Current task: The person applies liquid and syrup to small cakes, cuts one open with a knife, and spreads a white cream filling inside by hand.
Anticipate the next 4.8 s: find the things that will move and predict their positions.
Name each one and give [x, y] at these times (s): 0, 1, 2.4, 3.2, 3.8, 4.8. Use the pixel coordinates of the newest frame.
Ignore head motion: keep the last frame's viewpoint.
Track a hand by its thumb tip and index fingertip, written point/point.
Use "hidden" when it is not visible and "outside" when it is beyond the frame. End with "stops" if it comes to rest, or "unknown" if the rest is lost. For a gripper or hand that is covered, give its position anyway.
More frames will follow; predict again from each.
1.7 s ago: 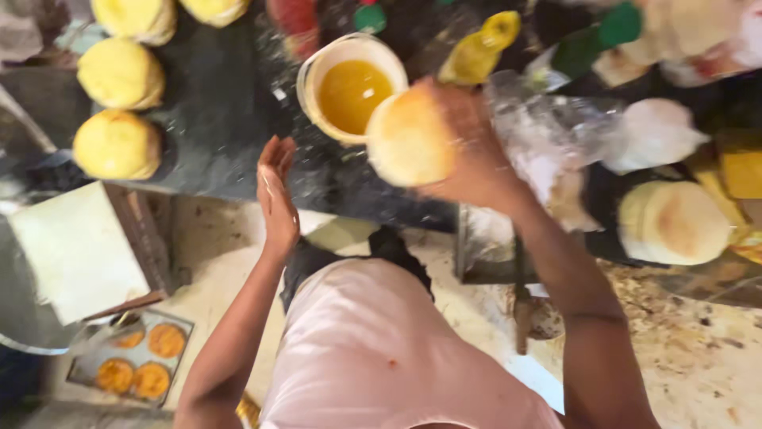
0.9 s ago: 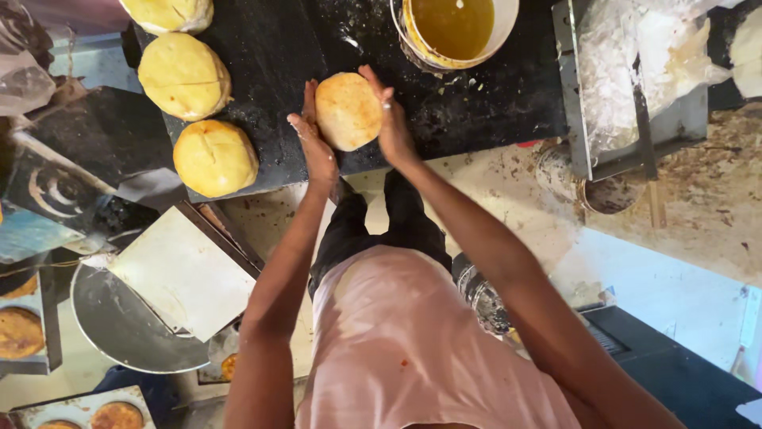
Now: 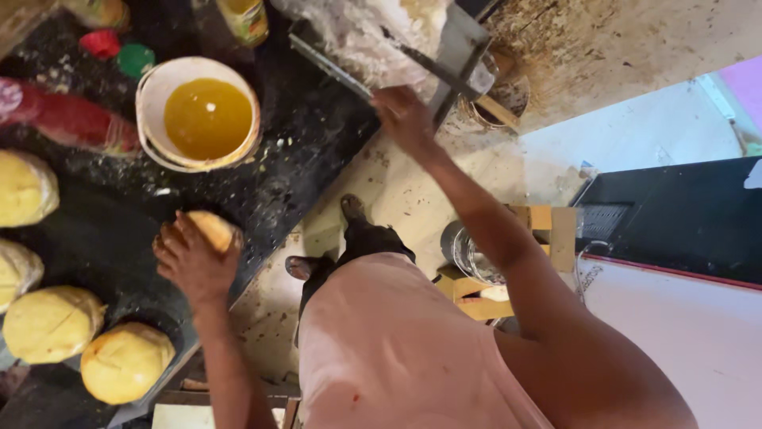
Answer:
long knife with wooden handle: [450, 79] [443, 69] [341, 103] [252, 207] [255, 222] [256, 217]
left hand: [239, 234]/[176, 213] [461, 134]/[461, 137] [368, 200]/[370, 200] [252, 223]/[170, 221] [234, 222]/[196, 202] [244, 219]/[202, 194]
right hand: [377, 104]/[375, 96] [461, 98]/[463, 104] [387, 151]/[371, 132] [314, 253]/[293, 235] [308, 271]/[289, 251] [306, 265]/[296, 249]

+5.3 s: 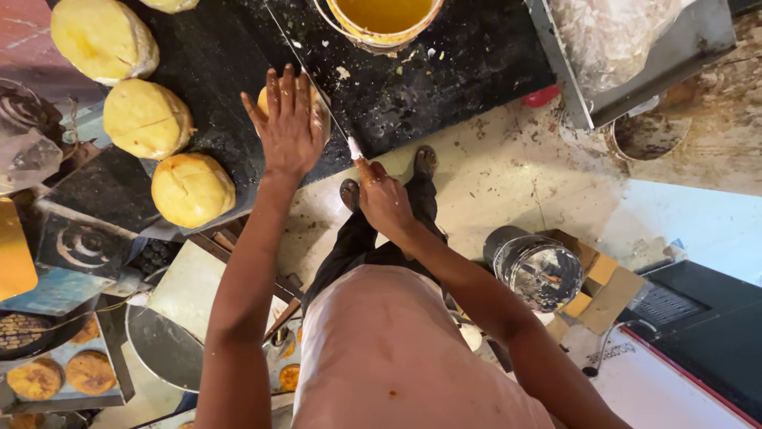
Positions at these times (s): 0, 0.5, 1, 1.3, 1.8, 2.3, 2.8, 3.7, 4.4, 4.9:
round sponge cake: [293, 111] [291, 107] [293, 133] [296, 132] [298, 136] [302, 128] [297, 132] [303, 129] [302, 133] [310, 127]
long knife with wooden handle: [333, 117] [349, 138] [348, 119] [338, 130] [354, 144] [361, 133] [351, 138] [352, 129] [368, 120] [358, 131]
left hand: [319, 107]/[301, 70] [319, 98]/[300, 69] [301, 135]/[264, 95] [328, 135]/[306, 97] [335, 172]/[328, 102] [291, 109]/[268, 79] [329, 121]/[308, 89] [334, 119]/[313, 86] [344, 162]/[323, 96] [336, 120]/[312, 83]
right hand: [366, 186]/[361, 161] [370, 190]/[366, 165] [380, 190]/[375, 159] [373, 201]/[367, 175] [381, 198]/[376, 176] [389, 199]/[385, 168] [383, 202]/[374, 175] [384, 194]/[378, 164] [399, 186]/[393, 163] [386, 188]/[381, 161]

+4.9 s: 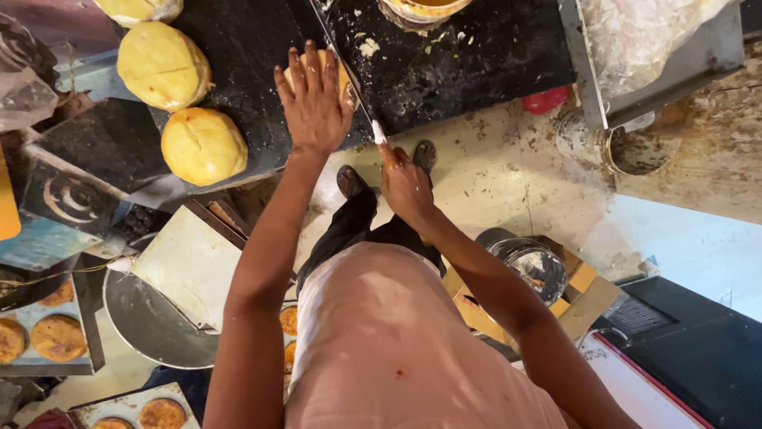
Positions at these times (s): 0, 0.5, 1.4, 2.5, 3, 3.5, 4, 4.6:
round sponge cake: [318, 86] [315, 88] [326, 96] [325, 97] [315, 81] [327, 94] [304, 79] [317, 93]
long knife with wooden handle: [363, 101] [383, 93] [358, 86] [376, 129] [364, 97] [380, 122] [355, 99] [380, 99]
left hand: [343, 86]/[323, 45] [291, 74]/[283, 45] [355, 99]/[333, 63] [358, 116]/[331, 60] [346, 87]/[320, 46] [362, 115]/[347, 55] [334, 84]/[311, 46] [342, 109]/[302, 57]
right hand: [384, 163]/[382, 135] [401, 168]/[401, 143] [390, 157]/[384, 134] [393, 172]/[390, 152] [394, 168]/[389, 139] [400, 177]/[397, 152] [389, 168]/[381, 133] [404, 169]/[402, 139]

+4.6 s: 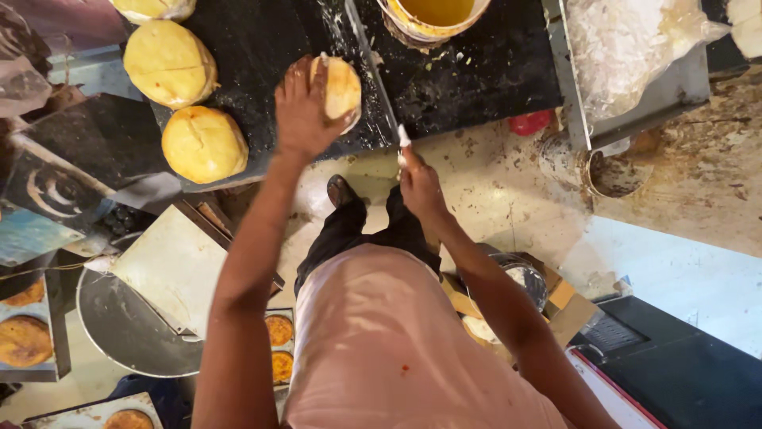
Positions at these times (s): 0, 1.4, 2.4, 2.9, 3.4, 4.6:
round sponge cake: [329, 93] [329, 106] [310, 106] [313, 107] [316, 80] [329, 97]
long knife with wooden handle: [388, 105] [369, 154] [342, 155] [339, 175] [308, 146] [373, 141]
left hand: [352, 110]/[318, 56] [324, 121]/[309, 89] [287, 138]/[269, 111] [285, 134]/[272, 105] [238, 125]/[239, 94] [332, 99]/[323, 67]
right hand: [406, 174]/[406, 145] [380, 183]/[378, 159] [364, 191]/[354, 169] [356, 200]/[349, 179] [350, 188]/[336, 175] [385, 183]/[384, 159]

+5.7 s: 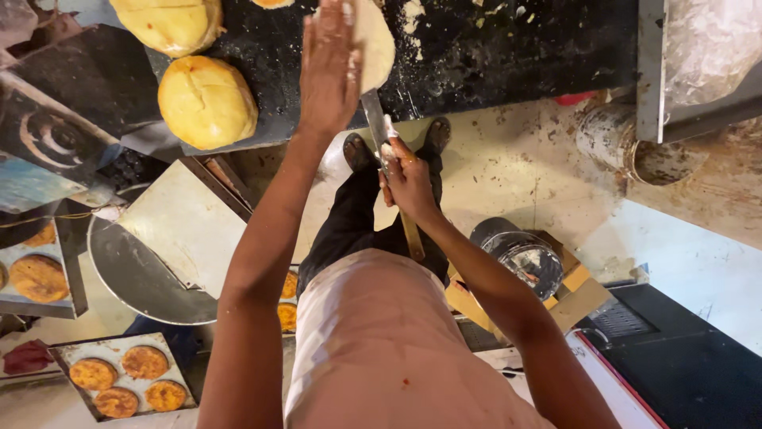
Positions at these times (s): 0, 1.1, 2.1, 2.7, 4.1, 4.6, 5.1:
round sponge cake: [360, 45] [353, 17] [353, 17] [353, 17] outside outside outside
pale cake slice: [362, 43] [338, 32] outside outside outside stops
long knife with wooden handle: [375, 117] [345, 116] outside outside stops
left hand: [355, 52]/[344, 7] [292, 60]/[258, 32] outside outside outside outside outside
right hand: [389, 158]/[385, 129] [376, 173]/[366, 149] [648, 9]/outside [433, 17]/outside outside outside outside

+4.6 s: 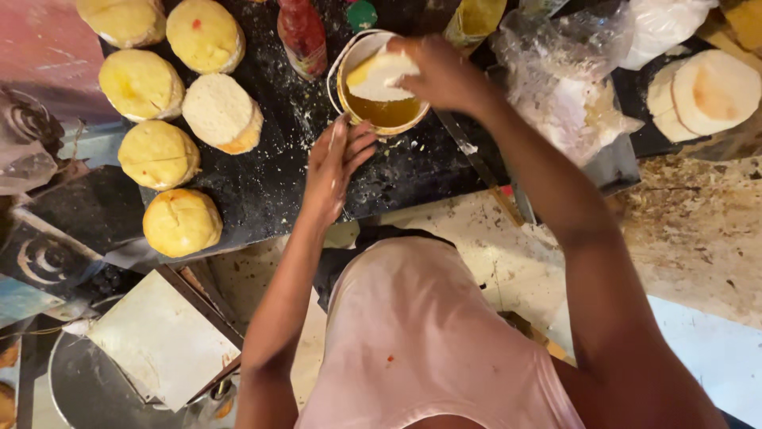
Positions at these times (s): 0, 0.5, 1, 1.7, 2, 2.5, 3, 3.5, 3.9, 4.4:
round sponge cake: [381, 75] [361, 53] [371, 85] [371, 70] [380, 69] [352, 92] [296, 80] [320, 79] [318, 64] [351, 54]
left hand: [335, 128]/[348, 116] [357, 62]/[338, 42] [349, 123]/[276, 97] [356, 75]/[356, 55] [360, 62]/[364, 38] [307, 64]/[336, 60] [279, 65]/[279, 49] [308, 56]/[305, 42] [314, 60]/[290, 36] [307, 48]/[320, 31]
right hand: [397, 82]/[388, 53] [421, 62]/[425, 31] [371, 76]/[367, 68] [414, 112]/[405, 64] [401, 71]/[394, 35] [382, 129]/[364, 102] [366, 47]/[365, 56] [375, 59]/[369, 69] [360, 53]/[361, 70] [374, 49]/[368, 25]

